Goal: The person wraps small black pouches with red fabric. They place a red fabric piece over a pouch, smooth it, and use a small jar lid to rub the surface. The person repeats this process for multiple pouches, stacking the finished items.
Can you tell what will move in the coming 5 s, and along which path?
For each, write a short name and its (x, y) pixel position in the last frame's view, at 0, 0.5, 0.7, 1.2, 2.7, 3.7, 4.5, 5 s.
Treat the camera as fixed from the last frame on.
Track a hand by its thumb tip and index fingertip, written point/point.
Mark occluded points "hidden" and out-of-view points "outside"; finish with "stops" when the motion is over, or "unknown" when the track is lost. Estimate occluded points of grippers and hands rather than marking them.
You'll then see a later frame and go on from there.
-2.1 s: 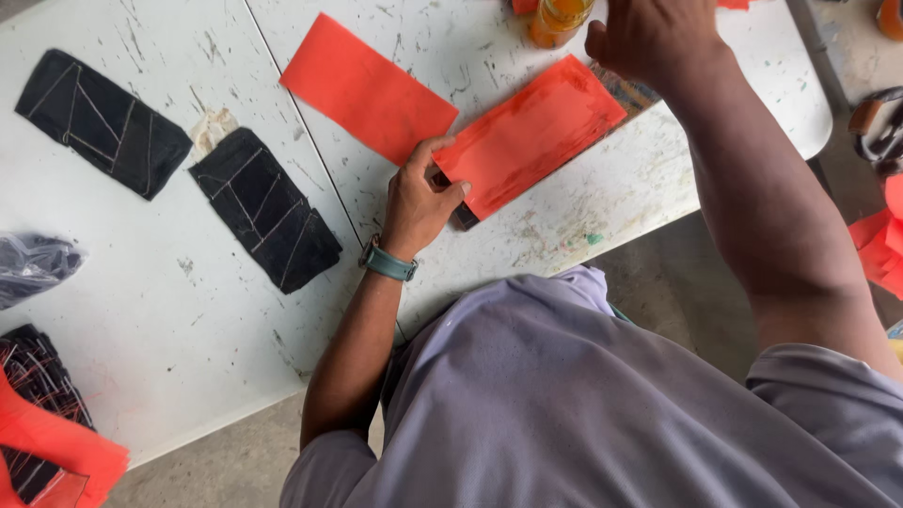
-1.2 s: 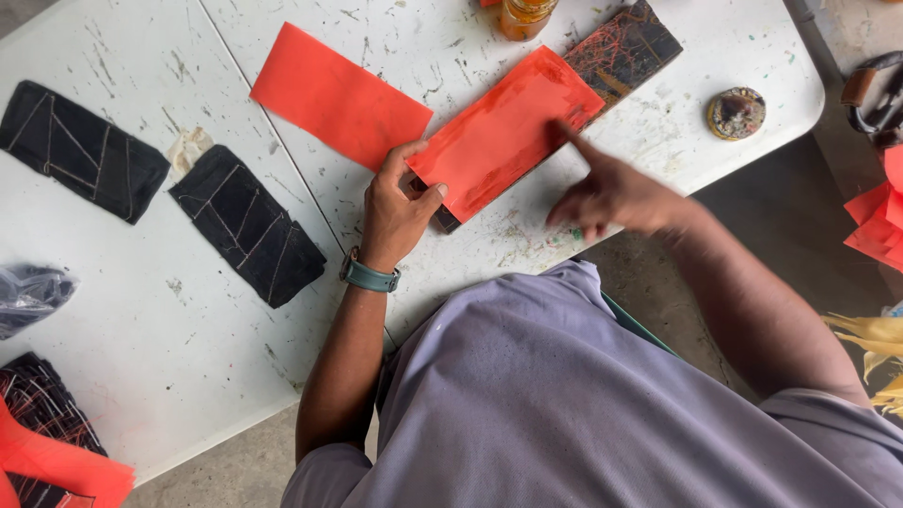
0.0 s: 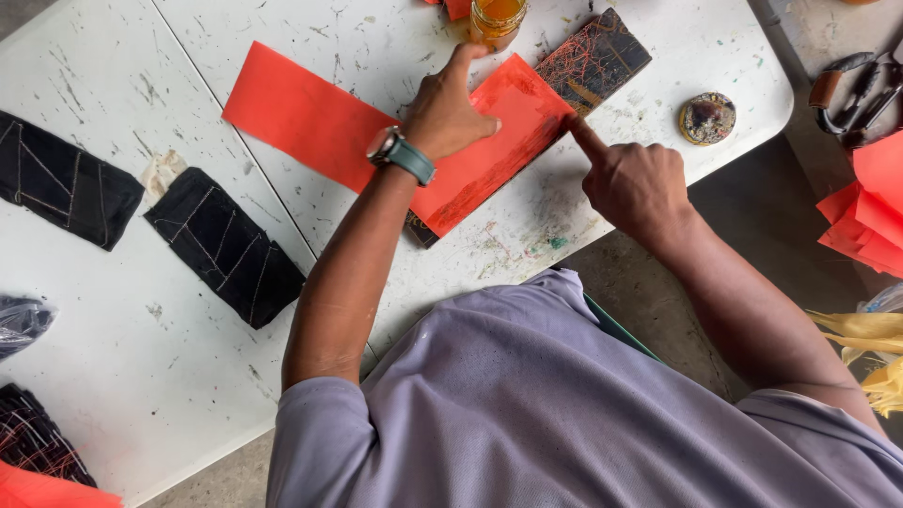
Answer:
red fabric rectangle: (487, 147) (549, 114) (630, 203) (471, 120) (452, 103) (455, 101) stops
left hand: (492, 123)/(477, 52) (549, 123)/(573, 63) (585, 224)/(608, 147) (442, 88)/(400, 59) (410, 60)/(367, 44) (419, 61)/(376, 38) stops
right hand: (598, 170)/(573, 112) (634, 64)/outside (649, 59)/outside (540, 51)/outside (530, 218)/(503, 156) (529, 218)/(517, 121) (560, 184)/(527, 136) (513, 237)/(486, 164)

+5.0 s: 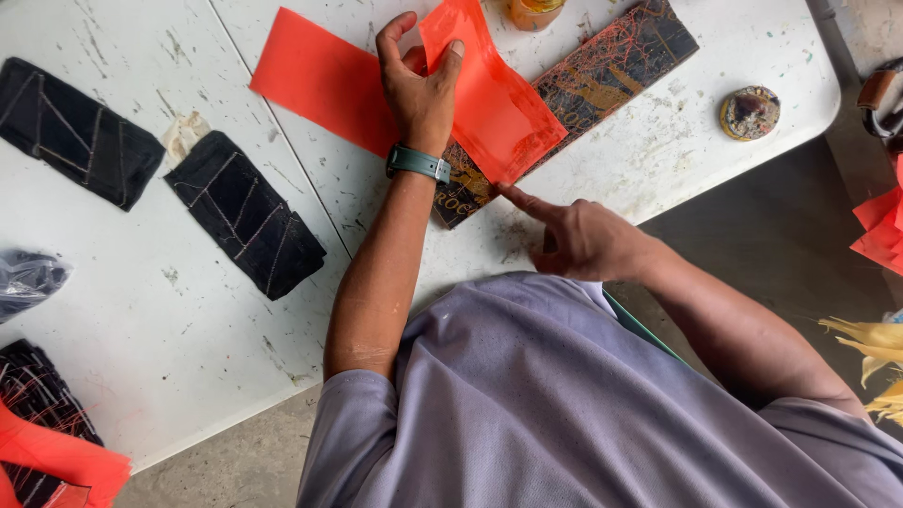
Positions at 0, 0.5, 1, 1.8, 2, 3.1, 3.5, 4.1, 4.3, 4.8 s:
red fabric rectangle: (491, 93) (492, 97) (496, 102) outside outside outside outside stops
red fabric rectangle: (329, 80) (329, 80) (329, 80) (329, 80) (329, 80) (329, 80) (329, 80) (381, 63) (431, 50) (508, 106)
left hand: (455, 46)/(414, 17) (458, 52)/(417, 24) (457, 56)/(413, 18) outside outside outside outside (356, 69)/(347, 60) (406, 79)/(393, 39) (503, 117)/(501, 62)
right hand: (539, 241)/(516, 163) (560, 216)/(523, 161) (570, 195)/(543, 151) (596, 143)/(597, 72) (596, 131)/(608, 59) (534, 45)/outside (520, 69)/outside (543, 28)/outside (563, 20)/outside (660, 75)/outside

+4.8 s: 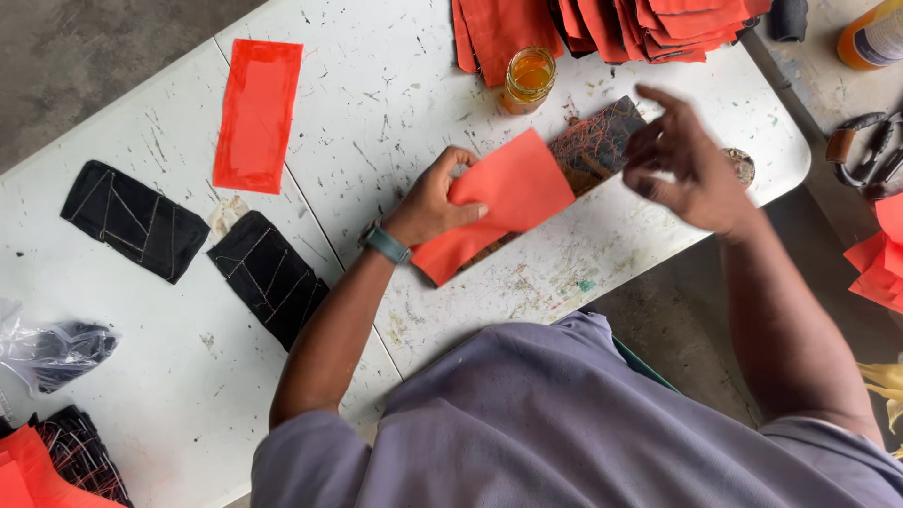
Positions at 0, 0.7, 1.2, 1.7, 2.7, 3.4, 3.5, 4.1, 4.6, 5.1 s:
red fabric rectangle: (494, 202) (530, 185) (522, 193) (505, 197) (497, 196) (499, 196) (496, 193) (504, 201) (497, 197) (495, 193)
left hand: (491, 208)/(486, 162) (520, 201)/(531, 165) (504, 221)/(531, 163) (488, 225)/(513, 164) (470, 230)/(505, 168) (473, 229)/(505, 165) (477, 230)/(507, 165) (484, 227)/(504, 169) (475, 221)/(494, 160) (471, 220)/(491, 161)
right hand: (623, 173)/(634, 85) (669, 146)/(701, 91) (676, 191)/(678, 122) (617, 223)/(588, 164) (569, 247)/(544, 188) (560, 262)/(533, 196) (547, 247)/(533, 210) (558, 93)/(544, 85) (570, 254)/(563, 166) (527, 298)/(494, 222)

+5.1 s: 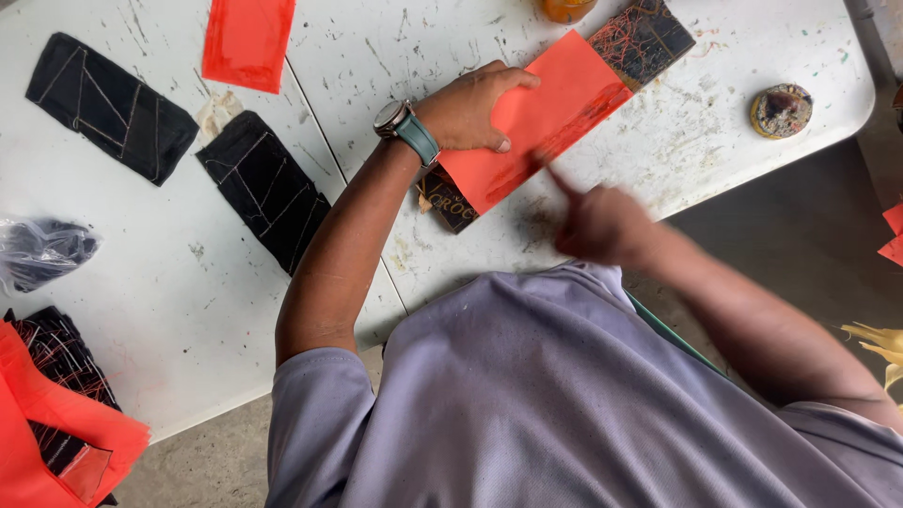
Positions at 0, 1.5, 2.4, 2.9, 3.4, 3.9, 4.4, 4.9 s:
red fabric rectangle: (533, 123) (536, 133) (702, 157) (531, 91) (500, 103) (492, 101) (494, 97) (492, 81)
left hand: (502, 151)/(533, 84) (506, 155)/(539, 88) (650, 169)/(646, 157) (498, 50)/(490, 60) (447, 52)/(446, 57) (436, 51)/(436, 58) (450, 49)/(416, 39) (438, 32)/outside
right hand: (555, 240)/(530, 153) (614, 176)/(579, 120) (716, 47)/outside outside (688, 10)/outside (603, 231)/(580, 132) (578, 220)/(564, 132) (576, 203)/(526, 159)

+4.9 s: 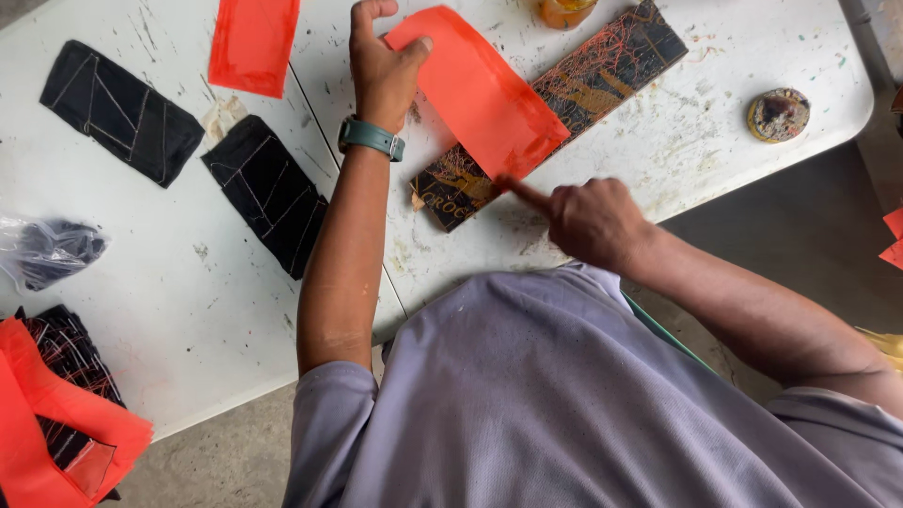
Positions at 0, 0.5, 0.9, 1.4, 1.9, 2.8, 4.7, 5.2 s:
red fabric rectangle: (478, 93) (476, 99) (480, 91) (498, 126) (643, 8) (475, 137) outside outside
long dark patterned board: (549, 114) (549, 114) (549, 114) (549, 114) (549, 114) (549, 114) (481, 113) (440, 171)
left hand: (424, 46)/(391, 13) (418, 60)/(404, 25) (416, 40)/(395, 1) (462, 117)/(462, 103) (631, 36)/outside (433, 186)/(394, 131) outside unknown
right hand: (562, 214)/(511, 171) (599, 168)/(564, 129) (546, 200)/(522, 179) (632, 99)/(628, 18) (737, 51)/outside (650, 7)/outside (444, 189)/(391, 96) (425, 235)/(331, 187)

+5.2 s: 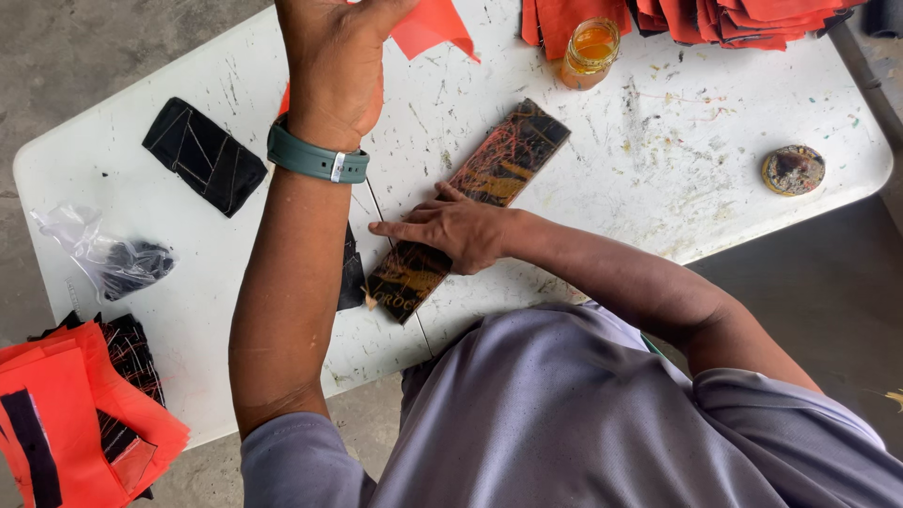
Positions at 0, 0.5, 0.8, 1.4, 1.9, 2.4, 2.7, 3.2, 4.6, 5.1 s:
red fabric rectangle: (462, 24) (465, 22) (448, 91) (418, 153) (417, 154) (421, 154) (418, 154) (418, 150) (426, 153) (429, 157)
long dark patterned board: (467, 210) (432, 144) stops
right hand: (451, 267)/(372, 220) (548, 216)/(504, 166) (610, 189)/(605, 113) (514, 171)/(492, 107) (479, 234)/(444, 158) (479, 197)/(458, 134) (488, 173)/(476, 104) (456, 260)/(409, 209) (472, 214)/(444, 194) (607, 84)/(600, 55)

